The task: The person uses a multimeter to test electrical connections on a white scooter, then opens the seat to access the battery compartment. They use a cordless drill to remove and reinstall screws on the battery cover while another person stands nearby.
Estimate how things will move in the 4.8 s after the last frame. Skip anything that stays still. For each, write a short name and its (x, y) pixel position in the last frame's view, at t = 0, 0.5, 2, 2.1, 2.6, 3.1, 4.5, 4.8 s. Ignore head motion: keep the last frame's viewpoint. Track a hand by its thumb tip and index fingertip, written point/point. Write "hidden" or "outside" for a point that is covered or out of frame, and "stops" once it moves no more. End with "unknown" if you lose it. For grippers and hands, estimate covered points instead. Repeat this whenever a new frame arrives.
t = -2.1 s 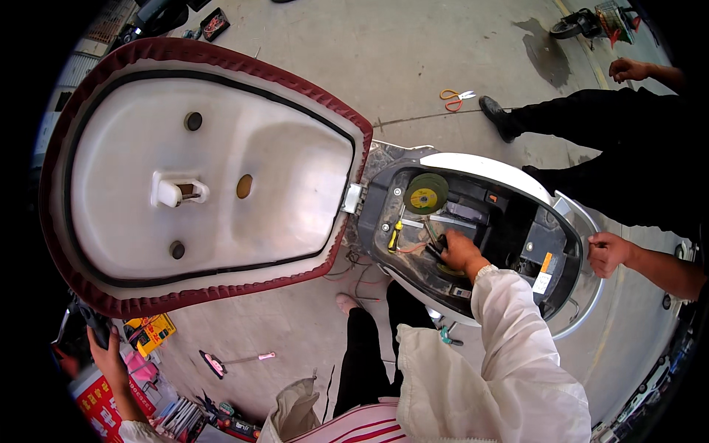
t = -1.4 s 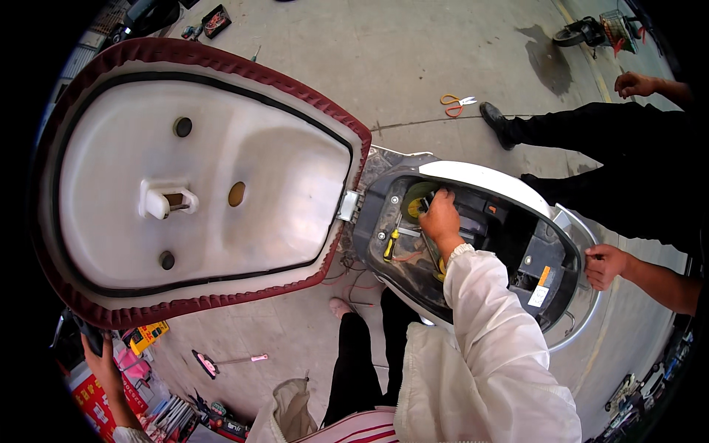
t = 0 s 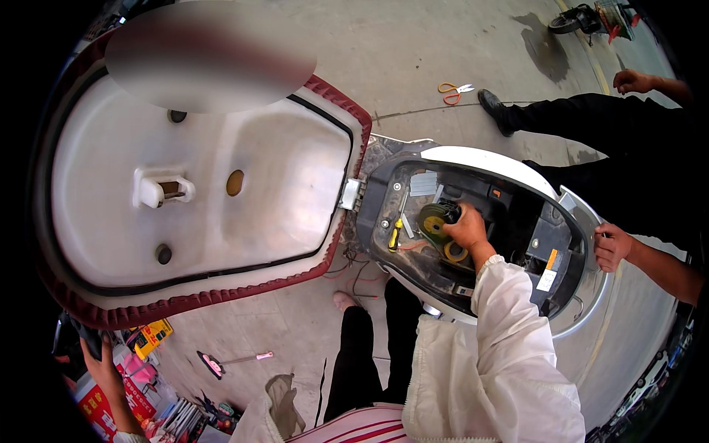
maroon scooter seat: (199, 179) (199, 179) (199, 179) (199, 179) (199, 179) (199, 179) (237, 136) (235, 134)
stack of green grinding discs: (435, 223) (435, 228) (369, 311) (381, 296) (388, 279) stops
pair of black sockets: (452, 212) (452, 213) (373, 305) (384, 291) (348, 288) (317, 296) stops
right hand: (447, 226)/(455, 207) (447, 227)/(453, 209) (374, 313)/(376, 305) (382, 297)/(385, 290) (349, 289)/(351, 279) (377, 311)/(383, 301) (163, 270)/(163, 254) (165, 263)/(166, 249)

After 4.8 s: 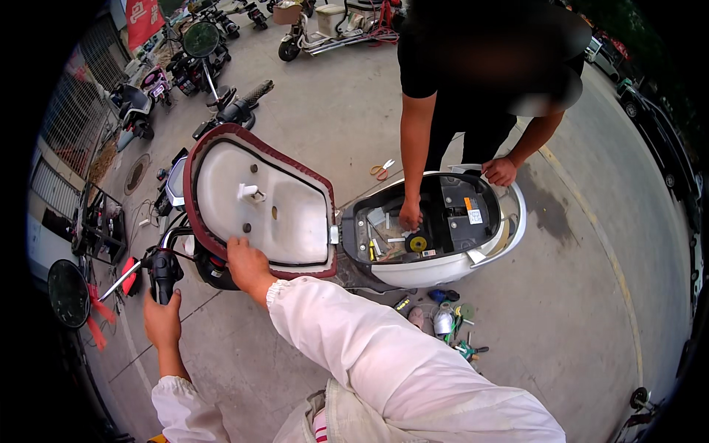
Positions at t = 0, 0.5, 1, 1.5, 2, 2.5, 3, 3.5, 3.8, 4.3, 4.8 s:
maroon scooter seat: (261, 204) (269, 197) (296, 175) (298, 178) (260, 195) (252, 222) stops
left hand: (175, 293)/(150, 288) (175, 293)/(150, 288) (176, 292)/(152, 287) (180, 293)/(154, 291) (180, 294)/(153, 291) (179, 290)/(161, 295) outside outside outside (197, 426)/(202, 426) (134, 379)/(138, 380)
right hand: (231, 262)/(236, 247) (243, 263)/(252, 249) (280, 257)/(289, 239) (283, 255)/(291, 238) (244, 268)/(253, 254) (302, 305)/(303, 300) (430, 338)/(438, 331) (314, 338)/(323, 332) (250, 338)/(258, 337) (209, 318)/(217, 318) (168, 315)/(175, 316)

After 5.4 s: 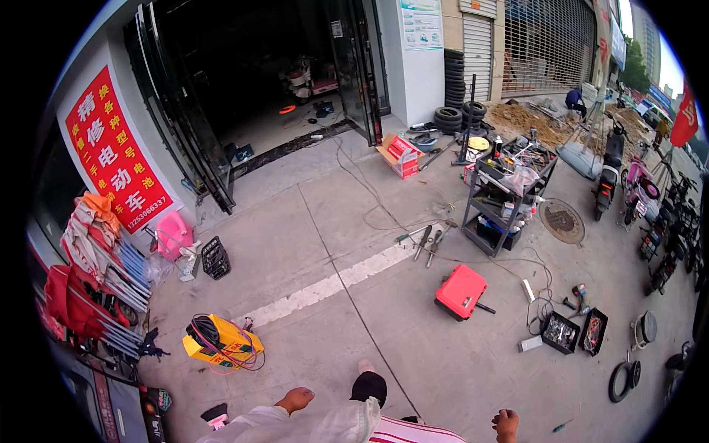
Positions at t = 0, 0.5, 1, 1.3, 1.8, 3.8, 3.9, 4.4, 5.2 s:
left hand: (314, 394)/(313, 396) (280, 340)/(280, 345) (318, 277)/(317, 286) (316, 253)/(313, 261) (323, 191)/(317, 194) (528, 241)/(522, 244) (550, 240)/(546, 244) (592, 248)/(592, 253) (573, 267)/(569, 274)
right hand: (502, 411)/(499, 412) (437, 357)/(441, 358) (433, 325)/(434, 337) (425, 259)/(427, 266) (362, 323)/(357, 332) (485, 393)/(478, 394) (504, 388)/(497, 389) (618, 309)/(615, 312) (580, 305)/(576, 306)

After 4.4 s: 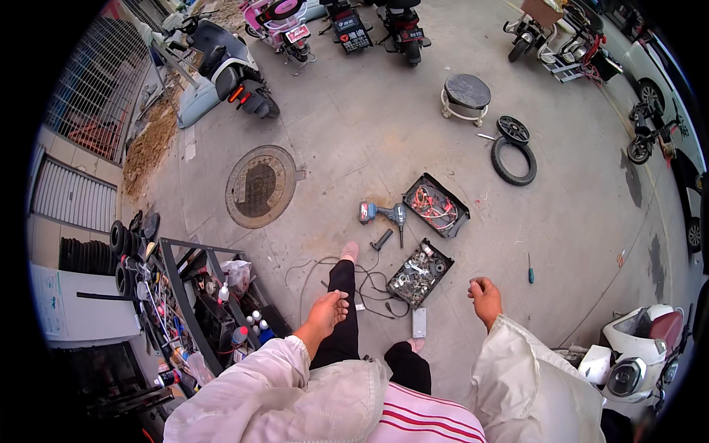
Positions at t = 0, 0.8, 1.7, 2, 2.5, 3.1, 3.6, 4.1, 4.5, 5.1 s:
blue cordless impact drill: (383, 213) (384, 220) (495, 412) outside outside outside hidden hidden hidden hidden
left hand: (338, 293)/(347, 297) (345, 266)/(353, 275) (352, 232)/(348, 241) (475, 246)/(465, 256) (569, 306)/(552, 307) (634, 407)/(628, 409) unknown
right hand: (474, 286)/(472, 286) (393, 212)/(391, 217) (486, 405)/(492, 406) outside outside outside outside outside unknown

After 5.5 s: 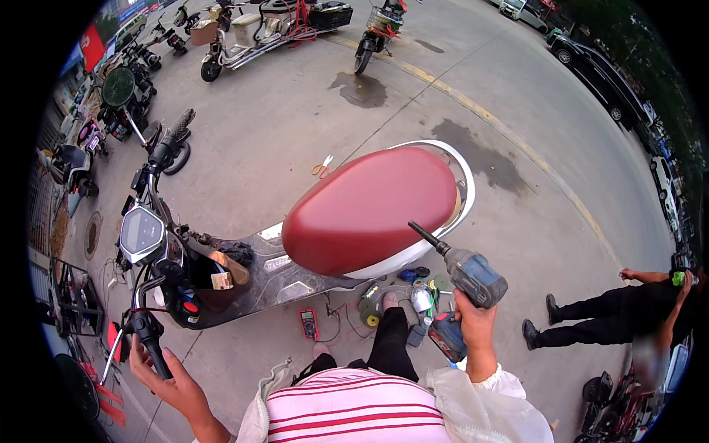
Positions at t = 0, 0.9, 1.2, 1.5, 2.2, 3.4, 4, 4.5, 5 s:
maroon scooter seat: (369, 210) (377, 185) (333, 167) (236, 218) (208, 252) stops
blue cordless impact drill: (468, 288) (521, 296) (511, 271) (478, 228) (442, 207) (439, 203) (441, 189) (431, 180) (422, 167)
left hand: (165, 352)/(138, 333) (446, 220)/(439, 215) (424, 197)/(416, 194) (231, 195)/(210, 150) (141, 255)/(128, 243) (141, 252)/(129, 240) unknown
right hand: (456, 293)/(461, 284) (517, 296)/(518, 297) (506, 273)/(507, 274) (474, 235)/(474, 230) (438, 217)/(448, 214) (431, 211)/(437, 211) (433, 199)/(442, 203) (424, 191)/(432, 196) (424, 178)/(423, 173)

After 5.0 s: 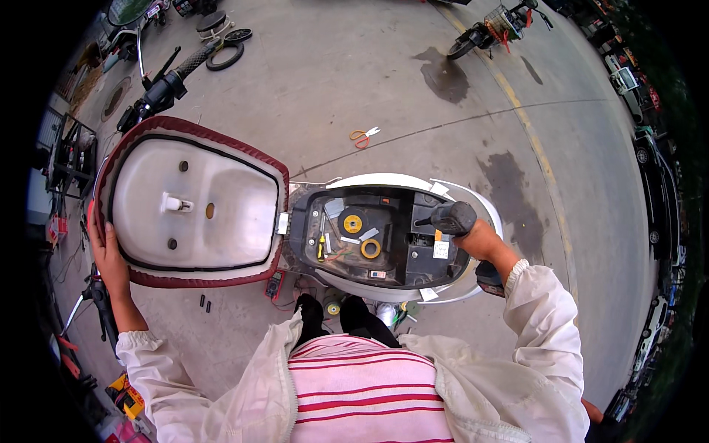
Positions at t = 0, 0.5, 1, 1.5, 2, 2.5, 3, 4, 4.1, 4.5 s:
maroon scooter seat: (191, 204) (196, 202) (188, 204) (167, 198) (161, 197) (165, 198) (160, 196) (156, 197) (158, 196) (164, 198)
blue cordless impact drill: (460, 226) (463, 228) (425, 252) (342, 256) (340, 253) (337, 237) (341, 242) (344, 224) (343, 224) (336, 209)
left hand: (105, 222)/(97, 201) (107, 217)/(100, 198) (106, 219)/(98, 201) (110, 227)/(99, 209) (107, 231)/(96, 213) (106, 234)/(95, 219) (106, 231)/(94, 215) (107, 232)/(94, 216) stops
right hand: (454, 240)/(457, 231) (453, 243)/(459, 239) (413, 265)/(412, 248) (342, 259)/(342, 255) (342, 257)/(341, 251) (337, 239)/(336, 237) (342, 247)/(342, 241) (346, 230)/(345, 220) (346, 227)/(345, 219) (337, 216)/(342, 211)

